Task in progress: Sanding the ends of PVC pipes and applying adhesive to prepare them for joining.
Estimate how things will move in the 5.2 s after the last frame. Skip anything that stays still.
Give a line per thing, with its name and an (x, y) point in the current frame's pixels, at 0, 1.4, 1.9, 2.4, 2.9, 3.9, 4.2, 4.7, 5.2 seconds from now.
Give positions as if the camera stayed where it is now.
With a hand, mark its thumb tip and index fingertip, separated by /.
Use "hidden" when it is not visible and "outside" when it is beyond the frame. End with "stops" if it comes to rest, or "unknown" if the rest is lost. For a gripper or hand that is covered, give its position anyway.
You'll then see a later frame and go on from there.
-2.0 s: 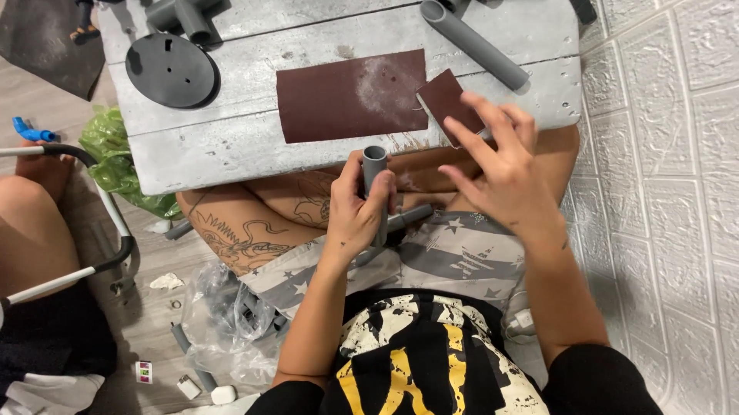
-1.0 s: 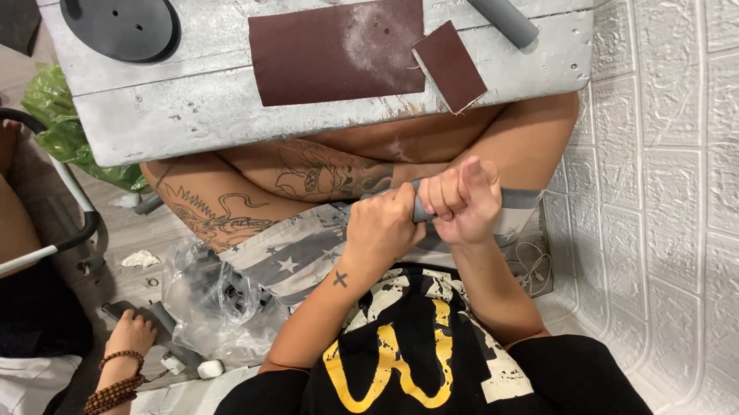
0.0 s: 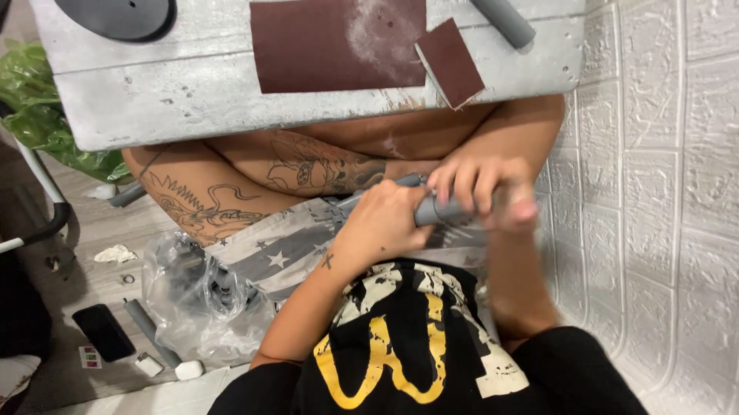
jointed grey PVC pipe assembly: (393, 214) (390, 224) (388, 227) (389, 230) (387, 230) (374, 222) (366, 211) (369, 210) (373, 210)
short grey PVC pipe: (445, 209) (442, 230) (438, 234) (436, 238) (437, 239) (446, 231) (448, 211) (447, 219) (426, 202)
left hand: (429, 227)/(417, 217) (410, 220)/(406, 229) (407, 221)/(407, 228) (406, 223)/(405, 228) (405, 227)/(404, 230) (384, 228)/(385, 215) (384, 212)/(379, 212) (392, 207)/(381, 212) (388, 212)/(385, 210)
right hand: (538, 218)/(494, 210) (435, 235)/(450, 243) (435, 242)/(448, 244) (434, 247)/(450, 242) (428, 251)/(449, 246) (432, 230)/(454, 241) (431, 245)/(427, 215) (459, 240)/(426, 206) (430, 211)/(418, 186)

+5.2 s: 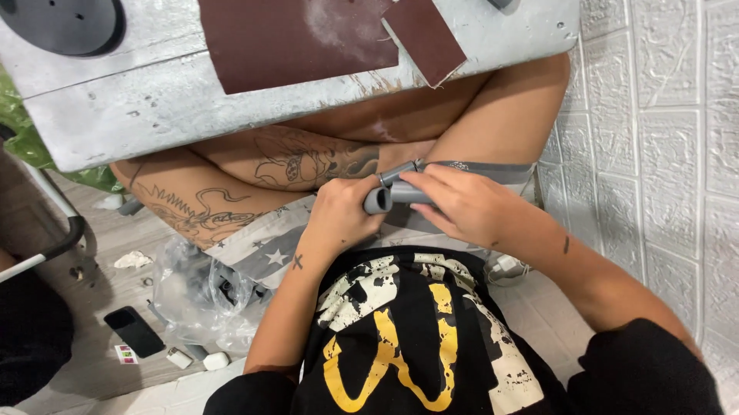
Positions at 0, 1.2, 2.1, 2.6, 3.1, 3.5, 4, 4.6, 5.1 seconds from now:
jointed grey PVC pipe assembly: (364, 202) (374, 213) (305, 149) (292, 117) (296, 111) (293, 111) (287, 110) (293, 111) (296, 125)
short grey PVC pipe: (413, 193) (414, 209) (293, 82) (273, 22) (279, 33) (276, 30) (269, 31) (280, 43) (305, 79)
small brown sandpaper piece: (424, 39) (424, 39) (424, 36) outside outside outside outside outside (429, 16)
left hand: (380, 203)/(376, 201) (404, 223)/(397, 208) (329, 107)/(306, 85) (315, 60)/outside (316, 66)/outside (313, 58)/outside (308, 59)/outside (314, 68)/(290, 40) (335, 97)/(297, 53)
right hand: (418, 202)/(403, 176) (414, 171)/(367, 175) (441, 79)/(418, 57) (353, 7)/outside (290, 8)/outside (316, 39)/outside (312, 35)/outside (293, 22)/outside (381, 67)/(326, 0)

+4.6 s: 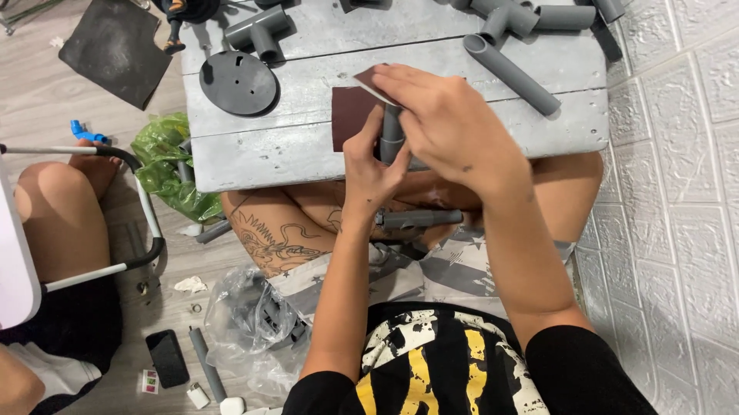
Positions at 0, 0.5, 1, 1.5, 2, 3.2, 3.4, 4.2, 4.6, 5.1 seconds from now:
jointed grey PVC pipe assembly: (389, 165) (390, 174) (400, 198) (409, 221) (380, 199) (438, 193) (445, 197) (454, 186) (406, 161) (431, 181)
short grey PVC pipe: (391, 120) (404, 144) (427, 185) (438, 211) (376, 180) (393, 156) (408, 155) (412, 138) (363, 108) (406, 153)
small brown sandpaper piece: (376, 84) (485, 109) stops
left hand: (411, 138)/(398, 119) (421, 158)/(403, 127) (439, 190)/(425, 178) (449, 222)/(430, 214) (395, 191)/(396, 180) (416, 170)/(395, 140) (430, 174)/(408, 139) (436, 149)/(408, 129) (398, 131)/(338, 94) (434, 166)/(398, 141)
right hand: (413, 107)/(376, 74) (478, 134)/(447, 97) (468, 127)/(473, 179) (475, 171)/(459, 195) (473, 177)/(474, 177) (578, 330)/(568, 317) (595, 338)/(581, 335) (585, 199)/(642, 173) (457, 173)/(527, 129) (409, 231)/(410, 206)

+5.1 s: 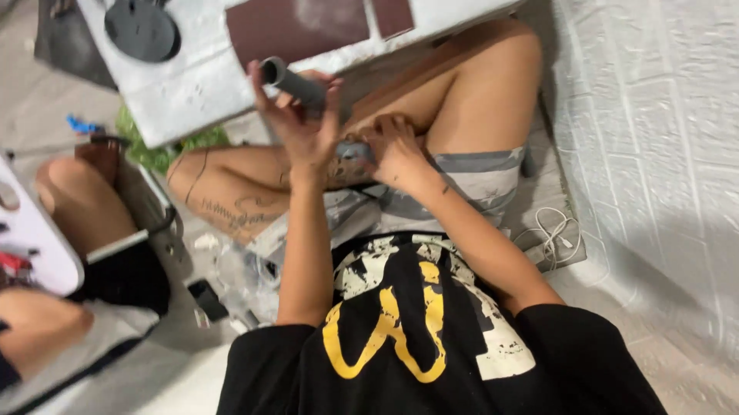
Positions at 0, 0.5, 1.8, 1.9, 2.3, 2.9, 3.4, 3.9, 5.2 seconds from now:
jointed grey PVC pipe assembly: (323, 104) (323, 120) (261, 156) (261, 147) (280, 127) (269, 146) (313, 165) (302, 146) (245, 97)
short grey PVC pipe: (286, 80) (265, 108) (153, 188) (146, 184) (219, 125) (275, 143) (313, 169) (297, 133) (221, 72)
small white glue bottle: (180, 193) (180, 193) (180, 193) (180, 193) (180, 193) hidden hidden (106, 211) (224, 46)
left hand: (335, 87)/(260, 69) (307, 113)/(283, 91) (227, 172)/(166, 150) (218, 167)/(157, 146) (269, 127)/(225, 99) (197, 189)/(178, 180) (193, 191)/(189, 205) (119, 211)/(119, 212) (283, 122)/(161, 68)
right hand: (361, 158)/(359, 133) (389, 156)/(380, 134) (334, 155)/(330, 137) (340, 146)/(330, 126) (317, 134)/(311, 117) (271, 157)/(260, 131) (314, 175)/(301, 156) (296, 154)/(289, 125) (240, 117)/(227, 70)

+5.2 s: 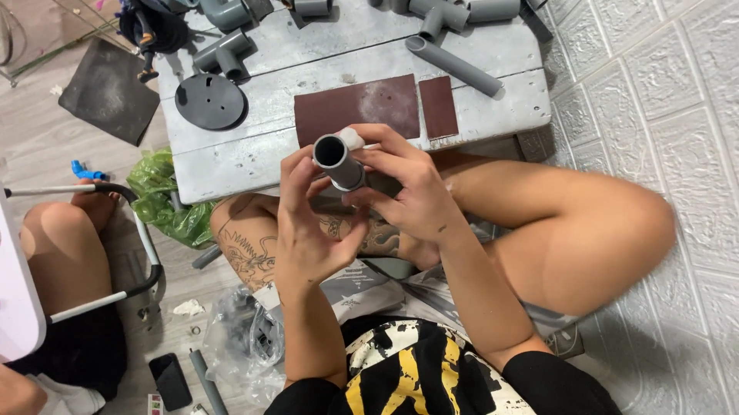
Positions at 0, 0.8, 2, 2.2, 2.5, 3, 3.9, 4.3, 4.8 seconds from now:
jointed grey PVC pipe assembly: (350, 180) (352, 201) (367, 216) stops
short grey PVC pipe: (335, 158) (341, 196) (354, 195) (352, 193) (354, 190) (351, 187) (353, 192) stops
small white glue bottle: (351, 139) (399, 170) (383, 215) (383, 214) (381, 214) (378, 212) (381, 212) (383, 210) (387, 208)
left hand: (364, 203)/(304, 152) (366, 202)/(333, 196) (390, 210)/(354, 188) (405, 210)/(349, 191) (403, 211)/(350, 186) (397, 214)/(346, 188) (399, 216)/(346, 195) (395, 220)/(345, 194) (390, 221)/(345, 197)
right hand: (340, 196)/(340, 157) (405, 187)/(429, 156) (422, 205)/(427, 197) (422, 204)/(427, 196) (420, 207)/(426, 194) (415, 205)/(424, 191) (419, 204)/(429, 192) (423, 202)/(431, 190) (426, 200)/(431, 188)

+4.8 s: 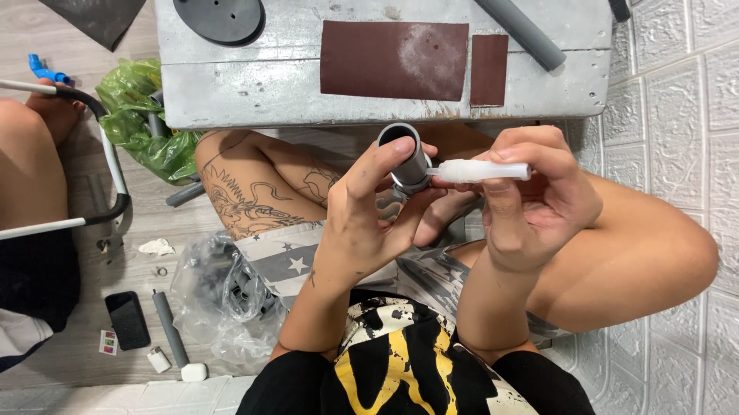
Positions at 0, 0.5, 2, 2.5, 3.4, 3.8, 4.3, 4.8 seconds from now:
jointed grey PVC pipe assembly: (412, 180) (415, 179) (414, 170) (411, 152) (409, 163) (403, 163) (412, 166) (414, 167)
short grey PVC pipe: (403, 149) (403, 152) (395, 142) (388, 117) (394, 95) (423, 88) (461, 121) (463, 125)
small white glue bottle: (479, 172) (481, 169) (474, 159) (470, 131) (465, 131) (472, 129) (496, 146) (497, 145)
left hand: (434, 190)/(403, 149) (433, 186)/(406, 150) (432, 178)/(394, 137) (419, 165)/(362, 81) (403, 152)/(346, 71) (407, 147)/(362, 79) (427, 157)/(410, 120) (443, 177)/(420, 142)
right hand: (495, 172)/(500, 158) (495, 166)/(500, 153) (494, 162)/(496, 144) (492, 134)/(492, 121) (481, 130)/(478, 116) (488, 127)/(489, 114) (499, 142)/(502, 127) (502, 142)/(506, 130)

